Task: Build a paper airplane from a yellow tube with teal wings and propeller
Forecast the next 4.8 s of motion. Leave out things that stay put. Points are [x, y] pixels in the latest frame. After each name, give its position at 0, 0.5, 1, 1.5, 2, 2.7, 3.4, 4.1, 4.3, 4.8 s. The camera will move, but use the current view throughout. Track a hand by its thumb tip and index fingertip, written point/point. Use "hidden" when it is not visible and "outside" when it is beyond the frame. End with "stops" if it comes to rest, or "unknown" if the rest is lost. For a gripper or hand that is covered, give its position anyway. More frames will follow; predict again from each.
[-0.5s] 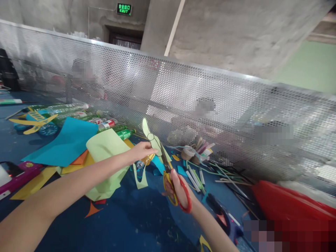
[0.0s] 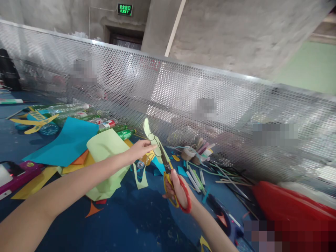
light green paper propeller: [151, 137] [152, 137] [152, 139] [157, 144] stops
left hand: [158, 146]/[156, 150] [158, 146]/[157, 149] [159, 148]/[157, 150] [161, 154]/[157, 157] [161, 154]/[160, 157] [161, 154]/[161, 156] [159, 148]/[159, 155] [159, 148]/[159, 155] [159, 148]/[159, 155] [160, 147]/[159, 152]

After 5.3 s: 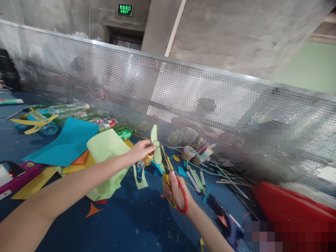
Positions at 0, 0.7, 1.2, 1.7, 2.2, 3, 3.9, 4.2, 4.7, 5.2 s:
light green paper propeller: [156, 144] [155, 144] [159, 151] [159, 152] stops
left hand: [158, 146]/[159, 149] [158, 146]/[159, 148] [162, 153]/[161, 157] [162, 155]/[161, 158] [163, 155]/[161, 158] [164, 154]/[162, 158] [164, 157]/[163, 161] [165, 157]/[162, 161] [166, 157]/[161, 161] [163, 157]/[157, 160]
right hand: [168, 169]/[169, 189] [165, 170]/[168, 189] [169, 171]/[165, 186] [168, 171]/[166, 187] [168, 172]/[167, 187] [172, 169]/[160, 186] [173, 168]/[165, 186] [172, 168]/[166, 186] stops

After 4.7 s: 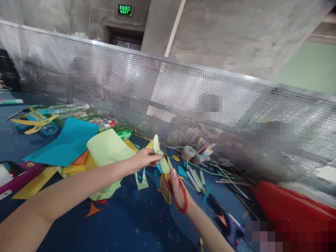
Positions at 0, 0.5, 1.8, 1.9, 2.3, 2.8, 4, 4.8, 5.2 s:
red and yellow scissors: [170, 178] [170, 178] [180, 174] stops
light green paper propeller: [160, 154] [160, 154] [164, 172] [163, 173] [172, 169] [162, 203] [168, 206] [155, 187] [156, 183]
dark blue hot glue gun: [224, 216] [224, 216] [224, 216] [224, 216] [224, 216] [224, 216] [224, 216] [204, 188] [184, 198]
bottle wrapped in yellow paper with teal wings: [150, 145] [150, 145] [150, 145] [150, 145] [150, 145] [152, 152] [158, 157] stops
left hand: [165, 157]/[161, 161] [163, 157]/[157, 160] [164, 178]/[160, 173] [163, 180]/[161, 174] [162, 160]/[161, 161] [149, 164]/[149, 150] [157, 215]/[154, 214] [157, 181]/[158, 180] [155, 177]/[158, 177]
right hand: [173, 167]/[166, 186] [169, 169]/[168, 187] [174, 167]/[170, 169] [167, 170]/[165, 172] [171, 168]/[172, 168] [162, 198]/[161, 200] [228, 222]/[237, 227] [196, 190]/[198, 194] [176, 205]/[174, 209]

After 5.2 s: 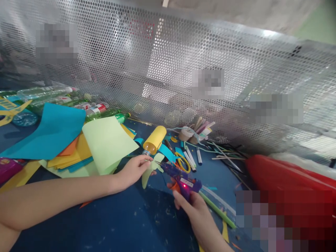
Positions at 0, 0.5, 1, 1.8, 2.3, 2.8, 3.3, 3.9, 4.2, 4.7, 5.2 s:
light green paper propeller: [152, 167] [153, 168] [153, 170] [154, 172] [154, 173] [154, 173] [154, 172] [154, 174] [151, 176] stops
dark blue hot glue gun: [182, 181] [180, 186] [179, 187] [179, 188] [180, 188] [179, 190] [180, 189] [199, 180] [195, 176] [176, 174] [178, 183]
left hand: [151, 162]/[154, 161] [152, 170]/[155, 161] [153, 173]/[157, 165] [153, 175]/[158, 168] [153, 177]/[159, 169] [153, 177]/[159, 169] [152, 176]/[159, 169] [152, 177]/[157, 166] [155, 165]/[157, 160] [145, 153]/[156, 151] [156, 149]/[163, 147]
right hand: [173, 188]/[171, 190] [173, 193]/[169, 189] [174, 193]/[173, 185] [176, 198]/[173, 193] [177, 197]/[174, 193] [176, 199]/[175, 194] [179, 198]/[176, 195] [188, 184]/[185, 193] [187, 183]/[183, 182] [169, 180]/[166, 181] [171, 188]/[170, 182]

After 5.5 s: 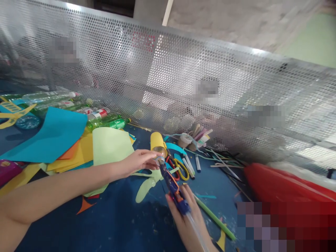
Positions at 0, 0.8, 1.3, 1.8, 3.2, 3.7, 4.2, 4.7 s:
left hand: [158, 155]/[164, 156] [158, 154]/[163, 155] [158, 154]/[164, 154] [159, 154]/[164, 154] [157, 153]/[163, 153] [155, 151]/[162, 150] stops
right hand: [169, 195]/[169, 190] [169, 195]/[167, 188] [170, 193]/[170, 183] [171, 193]/[170, 183] [173, 192]/[173, 183] [175, 192]/[174, 187] [172, 192]/[171, 182] [170, 195]/[170, 188]

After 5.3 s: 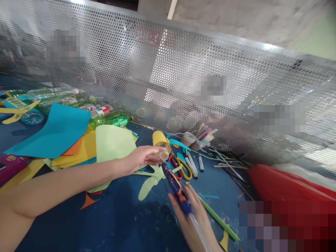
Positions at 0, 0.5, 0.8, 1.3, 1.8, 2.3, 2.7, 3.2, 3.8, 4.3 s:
dark blue hot glue gun: [177, 190] [179, 190] [178, 189] [179, 188] [182, 186] [180, 187] [178, 187] [220, 178] [203, 185] [193, 186]
bottle wrapped in yellow paper with teal wings: [161, 143] [161, 143] [161, 143] [161, 142] [161, 142] [160, 142] [161, 143] [149, 131] [153, 137] [149, 137]
left hand: [159, 150]/[166, 150] [162, 151]/[167, 152] [160, 150]/[167, 151] [158, 149]/[166, 148] [156, 147]/[164, 146] [157, 147]/[164, 146] [158, 149]/[166, 149] [153, 141]/[157, 141] [154, 150]/[154, 147] [148, 145]/[148, 145]
right hand: [172, 193]/[172, 185] [173, 193]/[174, 183] [172, 194]/[174, 184] [173, 193]/[173, 184] [177, 192]/[177, 185] [174, 192]/[174, 184] [172, 192]/[173, 183] [210, 173]/[198, 175] [200, 179]/[198, 182] [191, 185]/[193, 198]

